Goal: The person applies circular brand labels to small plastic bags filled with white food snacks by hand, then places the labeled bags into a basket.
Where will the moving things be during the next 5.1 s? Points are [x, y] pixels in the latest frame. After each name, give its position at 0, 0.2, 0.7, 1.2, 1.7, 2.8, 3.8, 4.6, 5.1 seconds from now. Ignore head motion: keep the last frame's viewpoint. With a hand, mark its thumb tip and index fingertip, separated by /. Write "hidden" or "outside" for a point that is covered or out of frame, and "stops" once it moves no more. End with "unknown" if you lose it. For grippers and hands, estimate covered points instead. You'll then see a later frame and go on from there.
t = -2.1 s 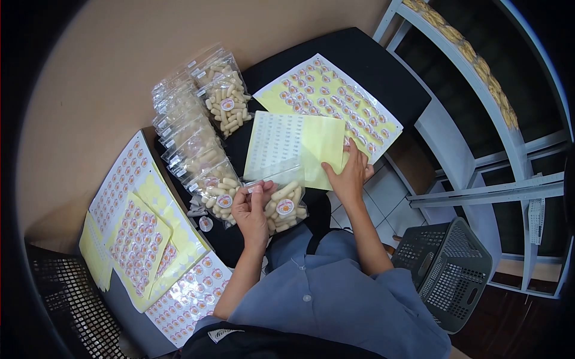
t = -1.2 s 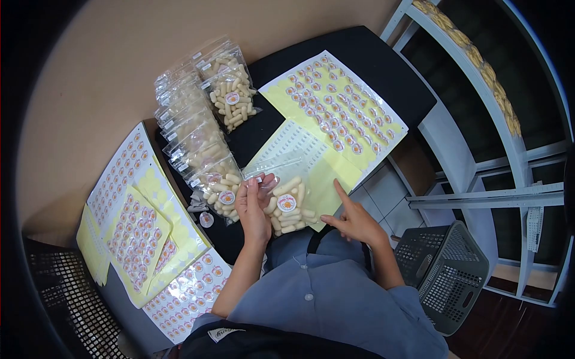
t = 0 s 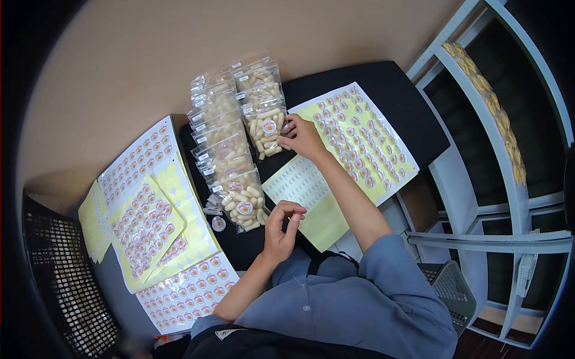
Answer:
left hand: [297, 215]/[300, 211] [299, 216]/[303, 213] [313, 273]/[317, 270] [183, 332]/[181, 326] unknown
right hand: [278, 140]/[284, 121] [279, 138]/[287, 114] [287, 164]/[295, 144] [229, 266]/[228, 242] [217, 277]/[220, 244] [204, 275]/[215, 249] [202, 272]/[213, 237] [312, 210]/[312, 204] [315, 214]/[314, 209]

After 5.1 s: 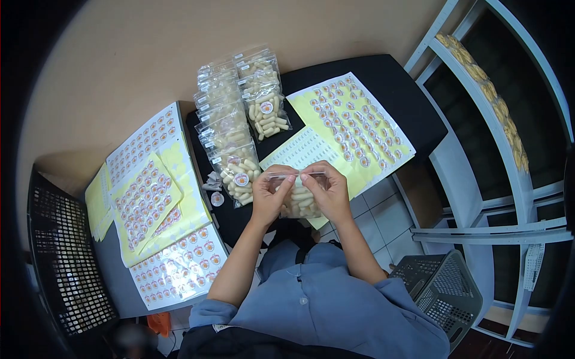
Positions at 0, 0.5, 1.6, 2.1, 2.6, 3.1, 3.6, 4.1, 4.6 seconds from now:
clear bag of white snacks: [299, 197] [292, 192] [291, 189] [290, 184] [291, 188] [302, 191] [298, 169] [244, 166] [285, 168]
left hand: [293, 179]/[292, 174] [286, 177]/[285, 177] [284, 174]/[269, 159] [278, 170]/[270, 160] [282, 175]/[282, 173] [294, 186]/[293, 186] [285, 178]/[277, 159] [230, 164]/[245, 149] [272, 164]/[289, 161]
right hand: [303, 177]/[303, 173] [296, 177]/[297, 174] [298, 172]/[297, 171] [309, 164]/[308, 164] [304, 178]/[308, 174] [321, 189]/[325, 186] [337, 162]/[335, 154] [335, 173]/[344, 154] [339, 172]/[348, 156]

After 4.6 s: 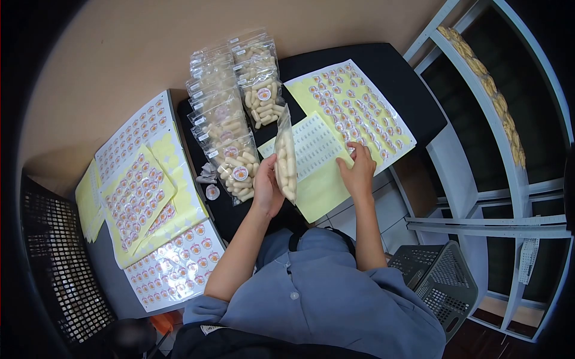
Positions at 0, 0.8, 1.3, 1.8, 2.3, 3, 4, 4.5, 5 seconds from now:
clear bag of white snacks: [286, 159] [290, 158] [295, 152] [307, 174] [309, 178] [309, 181] [306, 182] [188, 186] [201, 174]
small white rectangular label: hidden [346, 151] [350, 147] [325, 160] [307, 160] [299, 163] [296, 167] [233, 162] [151, 159]
left hand: [272, 155]/[290, 151] [277, 155]/[294, 155] [285, 157]/[288, 150] [310, 171]/[303, 152] [308, 169]/[308, 158] [305, 171]/[308, 158] [299, 170]/[307, 162] [141, 170]/[158, 151] [141, 168]/[158, 140]
right hand: [340, 162]/[350, 146] [345, 157]/[343, 146] [355, 148]/[353, 146] [334, 155]/[332, 152] [312, 164]/[309, 148] [304, 164]/[316, 137] [308, 167]/[323, 141] [297, 143]/[299, 126] [199, 220]/[189, 198]

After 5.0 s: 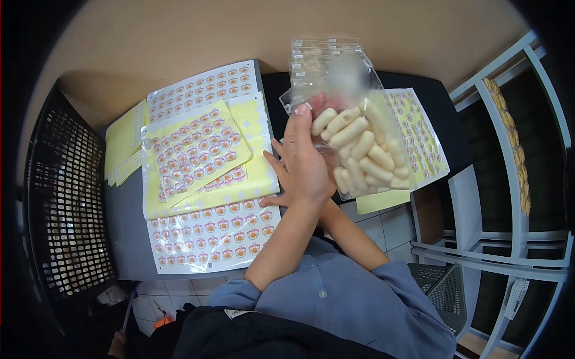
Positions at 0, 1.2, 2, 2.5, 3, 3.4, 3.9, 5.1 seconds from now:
clear bag of white snacks: [358, 139] [217, 148] [222, 148] [268, 131] [300, 129] [308, 127] [319, 128] [335, 123]
round pink and orange brand sticker: hidden hidden hidden [282, 136] [316, 134] [321, 131] [329, 128] [336, 128]
small white rectangular label: [303, 109] hidden hidden [237, 107] hidden hidden hidden hidden
left hand: [292, 111]/[312, 96] [190, 135]/[202, 124] [185, 130]/[201, 121] [229, 109]/[253, 100] [266, 105]/[297, 97] [275, 101]/[302, 93] [287, 98]/[309, 90] [336, 119]/[322, 102]
right hand: [270, 188]/[268, 163] [235, 156]/[238, 151] [245, 135]/[247, 134] [290, 145]/[295, 139] [320, 144]/[326, 138] [327, 141]/[332, 135] [333, 140]/[338, 131] [334, 157]/[347, 133]

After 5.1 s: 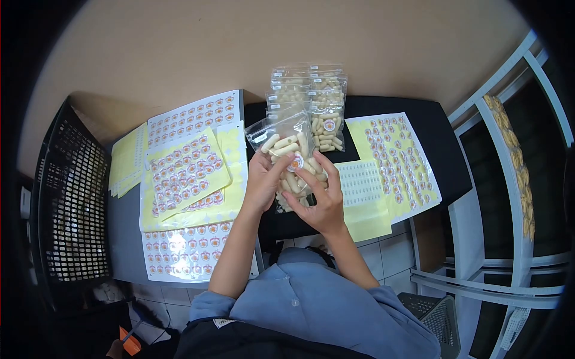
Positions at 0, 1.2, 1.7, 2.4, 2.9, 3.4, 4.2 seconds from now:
clear bag of white snacks: [292, 159] [316, 162] [328, 140] [328, 131] [323, 132] stops
round pink and orange brand sticker: [295, 162] [320, 171] [329, 146] [330, 133] stops
small white rectangular label: hidden [291, 147] [314, 125] [314, 113] [310, 117] hidden hidden
left hand: [291, 155]/[284, 137] [316, 163]/[293, 135] [284, 192]/[279, 168] [313, 222]/[302, 206] [309, 254]/[314, 239] unknown
right hand: [289, 192]/[299, 169] [327, 179]/[332, 153] [331, 153]/[336, 140] [333, 150]/[349, 132] [332, 164]/[348, 143] [222, 241]/[212, 233] [186, 249]/[177, 240]

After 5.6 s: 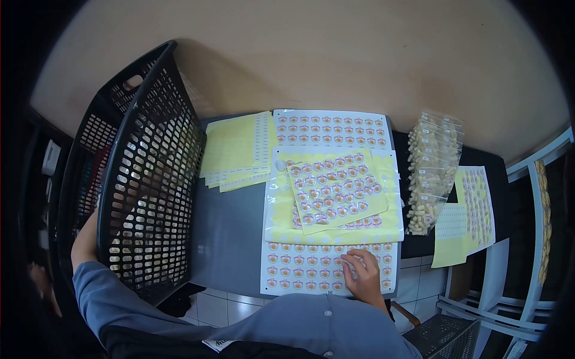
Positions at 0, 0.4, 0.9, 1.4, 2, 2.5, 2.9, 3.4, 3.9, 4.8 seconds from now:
clear bag of white snacks: hidden hidden [122, 45] [431, 237] [458, 238] [460, 255] [467, 258] [472, 260] [471, 256] [468, 251]
left hand: [166, 147]/[166, 141] [153, 143]/[155, 138] [102, 45]/[116, 29] [446, 225]/[446, 210] [461, 235]/[459, 226] [465, 245]/[463, 235] [470, 249]/[469, 243] [478, 255]/[481, 228] [478, 249]/[478, 224] [472, 243]/[471, 222]
right hand: [348, 265]/[346, 258] [349, 265]/[347, 257] [360, 254]/[360, 247] [433, 243]/[446, 209] [466, 237]/[466, 228] [475, 244]/[475, 237] [477, 252]/[478, 247] [479, 256]/[481, 254] [478, 250]/[480, 248] [476, 244]/[477, 241]

